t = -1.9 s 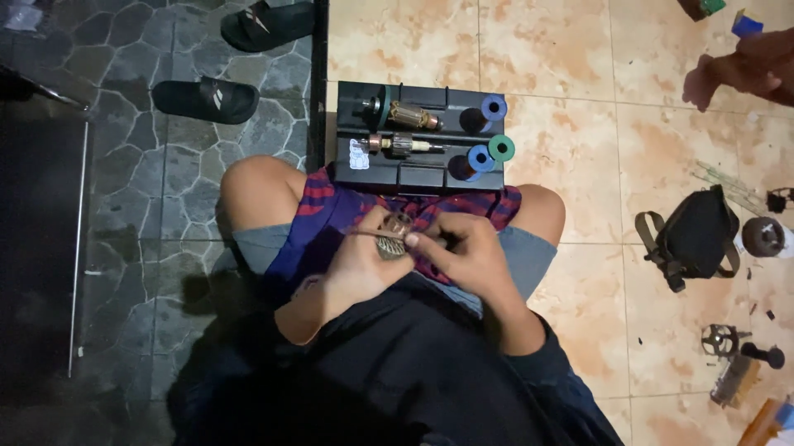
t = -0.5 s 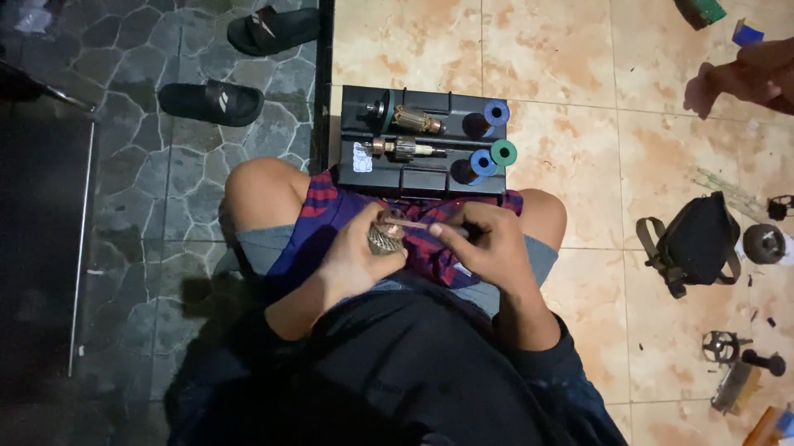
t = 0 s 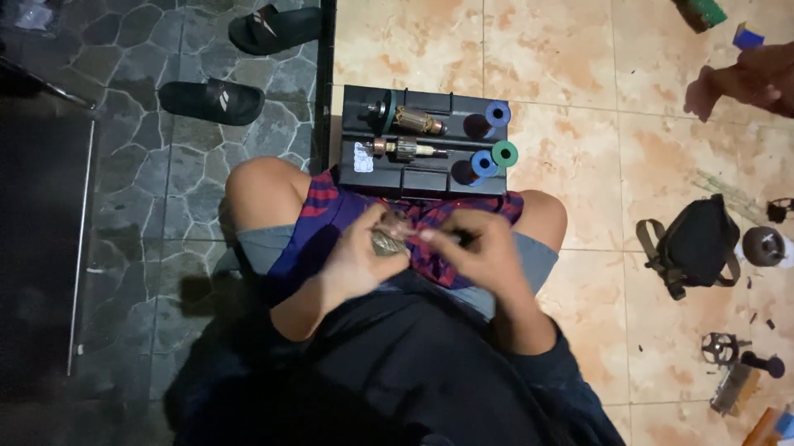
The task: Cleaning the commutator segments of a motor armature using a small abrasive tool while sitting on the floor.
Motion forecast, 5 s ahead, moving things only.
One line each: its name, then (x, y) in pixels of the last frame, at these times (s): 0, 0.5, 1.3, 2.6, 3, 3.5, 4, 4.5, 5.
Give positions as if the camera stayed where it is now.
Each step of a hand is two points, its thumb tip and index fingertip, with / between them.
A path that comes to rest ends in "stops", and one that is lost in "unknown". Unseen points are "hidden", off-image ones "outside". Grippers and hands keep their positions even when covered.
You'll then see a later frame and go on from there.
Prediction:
copper-wound motor armature: (388, 238) (387, 236) (390, 230) (384, 231) (392, 236) (374, 223) (386, 239) (383, 241) (390, 241)
thin abrasive file: (419, 233) (411, 233) (405, 231) (418, 225) (409, 223) (442, 216) (425, 227) (455, 223) (419, 235)
left hand: (412, 257)/(403, 231) (405, 256)/(398, 229) (418, 243)/(397, 226) (407, 247)/(390, 222) (409, 253)/(397, 228) (401, 243)/(382, 217) (401, 255)/(395, 230) (405, 268)/(399, 234) (416, 267)/(399, 229)
right hand: (427, 239)/(441, 242) (418, 239)/(433, 243) (415, 235)/(427, 246) (423, 232)/(440, 235) (416, 229)/(432, 233) (448, 223)/(455, 237) (432, 230)/(438, 231) (476, 230)/(450, 225) (409, 234)/(422, 233)

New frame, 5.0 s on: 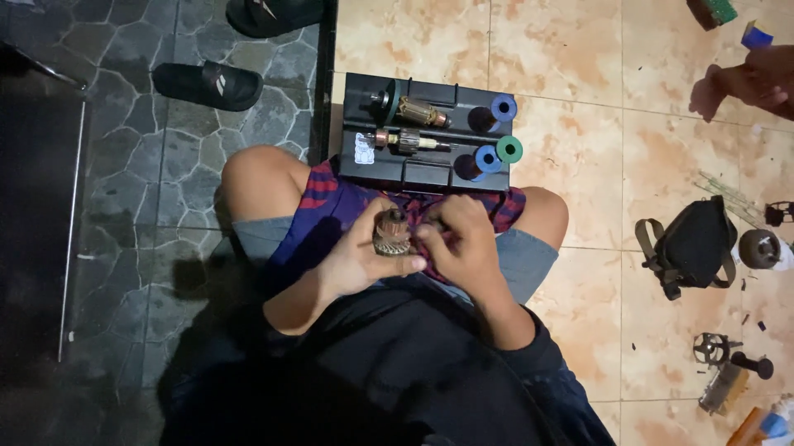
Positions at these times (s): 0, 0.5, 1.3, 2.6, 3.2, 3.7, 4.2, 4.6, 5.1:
copper-wound motor armature: (392, 234) (388, 226) (382, 224) (391, 224) (378, 219) (398, 232) (370, 217) (384, 222) (401, 226)
thin abrasive file: (422, 229) (416, 224) (425, 221) (417, 216) (426, 212) (430, 222) (474, 201) (455, 206) (432, 216)
left hand: (418, 262)/(401, 222) (420, 249)/(401, 207) (403, 246)/(391, 210) (415, 246)/(398, 209) (401, 244)/(386, 207) (415, 261)/(411, 223) (394, 246)/(384, 204) (407, 253)/(395, 212) (417, 256)/(405, 211)
right hand: (413, 228)/(425, 227) (415, 222)/(430, 221) (426, 218)/(448, 227) (420, 212)/(438, 219) (427, 209)/(449, 221) (425, 217)/(435, 228) (484, 194)/(470, 212) (480, 202)/(452, 220) (447, 215)/(432, 208)

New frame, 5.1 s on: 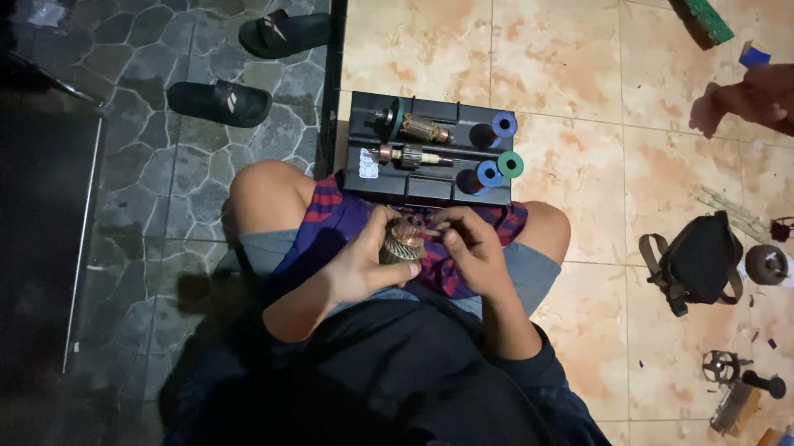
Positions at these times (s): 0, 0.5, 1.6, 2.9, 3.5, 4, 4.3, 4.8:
thin abrasive file: (432, 232) (429, 231) (413, 233) (420, 224) (408, 232) (437, 237) (433, 237) (431, 241)
left hand: (417, 270)/(406, 226) (426, 263)/(419, 246) (425, 256)/(418, 237) (421, 253)/(411, 236) (422, 245)/(410, 230) (423, 266)/(414, 233) (414, 260)/(404, 227) (417, 269)/(415, 236)
right hand: (447, 231)/(432, 224) (425, 234)/(430, 230) (424, 234)/(435, 234) (432, 228)/(444, 225) (415, 233)/(424, 236) (436, 236)/(444, 238) (439, 240)/(453, 241) (435, 245)/(449, 244)

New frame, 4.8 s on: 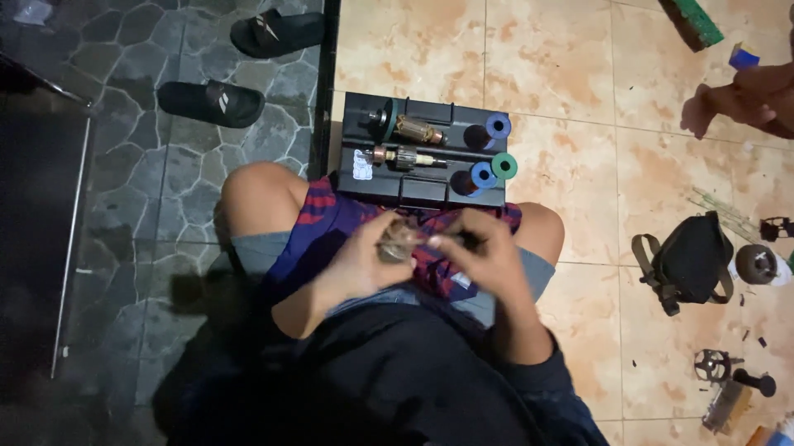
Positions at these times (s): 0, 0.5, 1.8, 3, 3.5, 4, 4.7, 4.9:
copper-wound motor armature: (396, 243) (396, 244) (393, 235) (393, 235) (383, 225) (388, 227) (390, 230) (392, 233)
thin abrasive file: (427, 242) (404, 243) (421, 227) (410, 225) (423, 227) (417, 229) (420, 231) (426, 232)
left hand: (414, 270)/(411, 237) (415, 269)/(410, 239) (415, 256)/(404, 230) (410, 253)/(400, 230) (406, 247)/(393, 217) (407, 246)/(388, 213) (409, 258)/(401, 229) (411, 262)/(405, 234)
right hand: (432, 246)/(445, 244) (419, 246)/(433, 251) (426, 230)/(443, 232) (420, 226)/(436, 235) (426, 228)/(439, 233) (423, 235)/(443, 240) (420, 231)/(431, 235) (429, 233)/(436, 237)

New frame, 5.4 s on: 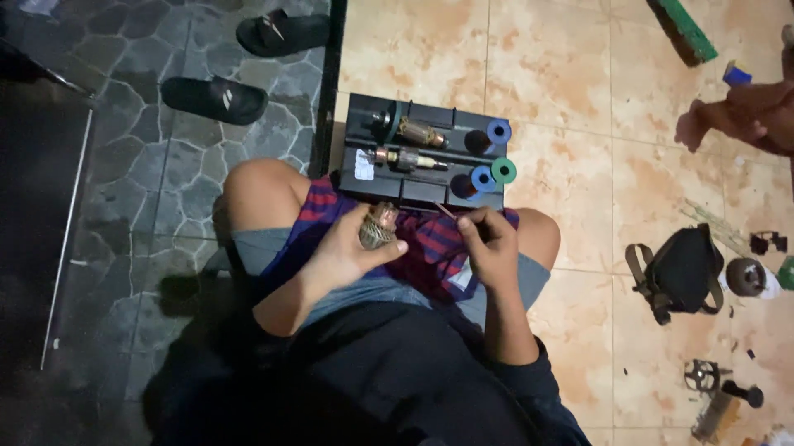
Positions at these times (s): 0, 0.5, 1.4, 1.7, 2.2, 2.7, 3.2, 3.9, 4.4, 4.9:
copper-wound motor armature: (377, 228) (403, 245) (393, 240) (395, 235) (403, 235) (401, 237) (394, 236) stops
thin abrasive file: (455, 217) (458, 223) (429, 234) (426, 229) (429, 221) (416, 231) (433, 230) (419, 233) (403, 230) (404, 231)
left hand: (403, 250)/(389, 228) (419, 277)/(420, 247) (411, 266)/(405, 258) (412, 261)/(410, 251) (427, 255)/(416, 246) (422, 261)/(419, 235) (412, 263)/(411, 242) (405, 262)/(411, 246) (409, 258)/(405, 233) (407, 259)/(404, 232)
right hand: (463, 219)/(461, 229) (466, 230)/(456, 229) (434, 237)/(437, 232) (436, 232)/(436, 230) (437, 223)/(439, 223) (428, 236)/(431, 231) (436, 231)/(441, 232) (426, 236)/(428, 234) (416, 237)/(424, 235) (417, 237)/(421, 235)

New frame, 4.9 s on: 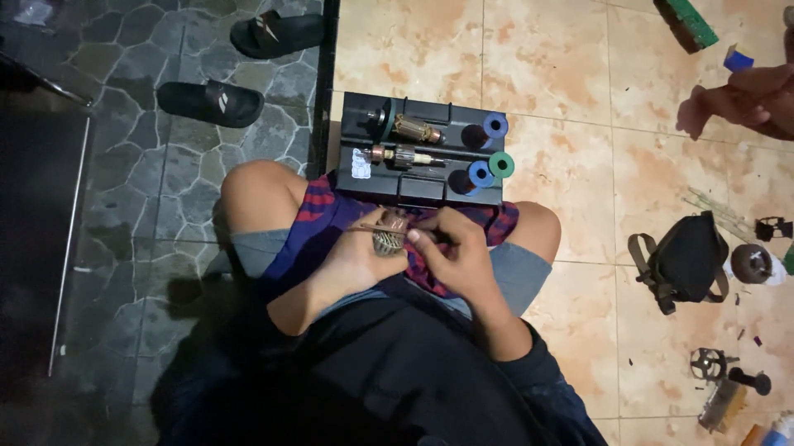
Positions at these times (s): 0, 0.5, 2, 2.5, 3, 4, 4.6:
thin abrasive file: (398, 230) (410, 231) (406, 229) (412, 227) (414, 228) (404, 226) (411, 226)

